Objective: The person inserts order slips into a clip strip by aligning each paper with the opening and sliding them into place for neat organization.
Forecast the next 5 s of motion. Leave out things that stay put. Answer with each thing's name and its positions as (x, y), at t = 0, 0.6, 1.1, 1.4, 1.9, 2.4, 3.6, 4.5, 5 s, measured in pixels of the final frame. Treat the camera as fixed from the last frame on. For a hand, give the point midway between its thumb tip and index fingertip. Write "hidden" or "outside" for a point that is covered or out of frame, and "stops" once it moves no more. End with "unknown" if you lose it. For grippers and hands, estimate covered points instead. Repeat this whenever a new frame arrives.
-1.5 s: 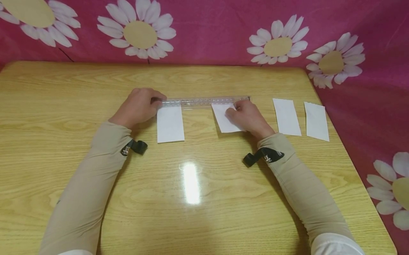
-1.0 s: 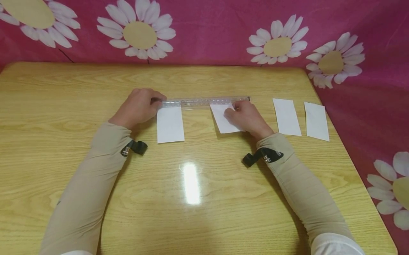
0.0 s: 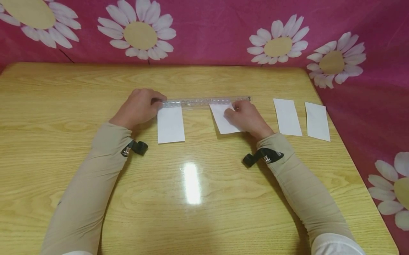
white paper slip: (227, 118) (227, 117) (226, 118) (226, 118) (225, 117) (224, 118) (222, 117) (219, 117) (218, 118)
right hand: (232, 115) (231, 116) (231, 116) (231, 116) (230, 115) (228, 116) (224, 116) stops

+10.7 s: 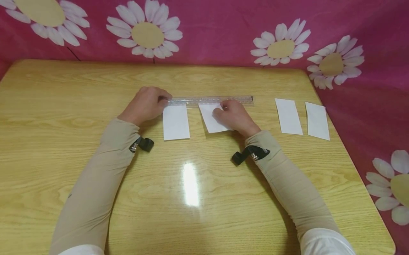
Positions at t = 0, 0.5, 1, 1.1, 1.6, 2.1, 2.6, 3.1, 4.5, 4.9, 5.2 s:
white paper slip: (215, 117) (215, 117) (214, 117) (213, 117) (212, 118) (211, 118) (211, 118) (209, 118) stops

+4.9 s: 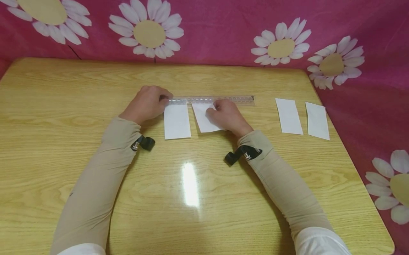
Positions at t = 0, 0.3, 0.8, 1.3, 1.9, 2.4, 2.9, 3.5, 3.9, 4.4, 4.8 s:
white paper slip: (208, 117) (208, 117) (207, 117) (206, 117) (204, 118) (200, 120) stops
right hand: (215, 114) (215, 114) (214, 114) (212, 114) (212, 114) (210, 115) (210, 115) (212, 115) (211, 113) (213, 116) (224, 111)

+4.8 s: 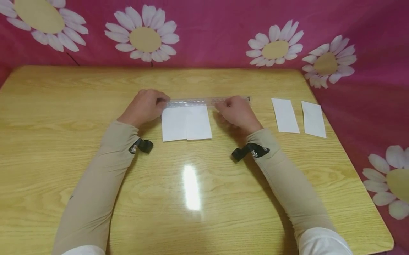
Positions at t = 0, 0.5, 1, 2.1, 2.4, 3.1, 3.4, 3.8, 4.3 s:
right hand: (220, 112) (247, 105) (266, 102) (286, 105) (289, 107) (288, 118) (287, 120) (284, 118) (281, 112)

